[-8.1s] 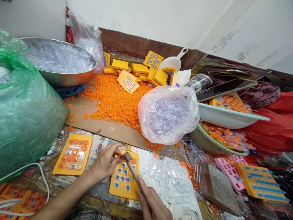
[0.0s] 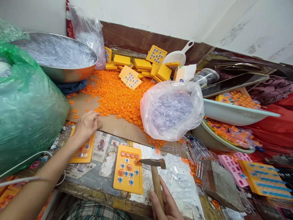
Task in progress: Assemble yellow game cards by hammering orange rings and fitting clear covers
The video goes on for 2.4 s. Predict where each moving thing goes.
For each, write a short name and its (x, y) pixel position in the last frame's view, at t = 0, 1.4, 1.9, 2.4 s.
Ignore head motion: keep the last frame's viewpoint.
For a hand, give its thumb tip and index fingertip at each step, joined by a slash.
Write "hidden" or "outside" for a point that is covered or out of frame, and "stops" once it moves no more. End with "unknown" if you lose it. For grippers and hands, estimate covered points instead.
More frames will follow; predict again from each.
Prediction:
left hand: (98, 121)/(102, 119) (124, 175)/(131, 171) (124, 176)/(130, 168) (88, 115)/(90, 114)

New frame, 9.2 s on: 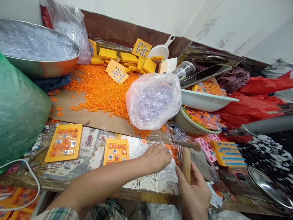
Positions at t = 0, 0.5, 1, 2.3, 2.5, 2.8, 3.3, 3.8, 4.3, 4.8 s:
wooden-handled hammer: hidden (191, 172) (137, 158) (126, 166) (124, 167) (134, 152) (131, 153) (128, 151) stops
yellow game card: (116, 156) (116, 156) (116, 156) (118, 158) (117, 158) (117, 159) (118, 162) (110, 163) stops
orange ring: hidden (179, 156) (127, 169) (120, 163) (120, 163) (120, 163) hidden hidden hidden hidden
clear plastic cover strip: hidden hidden hidden hidden hidden hidden hidden hidden (132, 148) (113, 154)
left hand: (166, 160)/(166, 162) (171, 164)/(179, 158) (132, 171)/(128, 158) (107, 156)/(109, 140) (106, 156)/(111, 141) (106, 153)/(108, 143) (113, 149)/(112, 142) (106, 151)/(107, 144) (107, 151)/(110, 142) (107, 153)/(110, 146)

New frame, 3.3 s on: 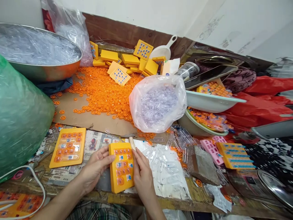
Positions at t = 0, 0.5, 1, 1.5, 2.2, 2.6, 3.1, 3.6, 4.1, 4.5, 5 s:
yellow game card: (122, 166) (114, 167) (116, 167) (116, 169) (117, 168) (115, 165) (116, 159) (117, 158) (117, 157) (118, 158) (115, 156)
clear plastic cover strip: hidden hidden (137, 153) (117, 159) (117, 160) (114, 158) (115, 151) (116, 153) (116, 157) (117, 158) (115, 153)
clear plastic cover strip: hidden hidden hidden hidden hidden hidden (124, 174) (118, 174) (119, 174) (117, 173) (116, 171)
left hand: (118, 154)/(116, 146) (110, 156)/(111, 148) (111, 156)/(113, 146) (112, 159)/(114, 150) (115, 161)/(112, 152) (112, 153)/(112, 145) (114, 159)/(115, 149) (119, 182)/(115, 152) (119, 172)/(111, 154) (120, 174)/(113, 154) (118, 169)/(110, 152)
right hand: (135, 160)/(131, 148) (149, 160)/(139, 151) (139, 157)/(135, 150) (119, 163)/(115, 159) (120, 162)/(131, 147) (144, 153)/(140, 147) (129, 172)/(126, 166) (125, 174)/(119, 173) (118, 175)/(122, 157) (130, 173)/(122, 157) (128, 169)/(135, 158)

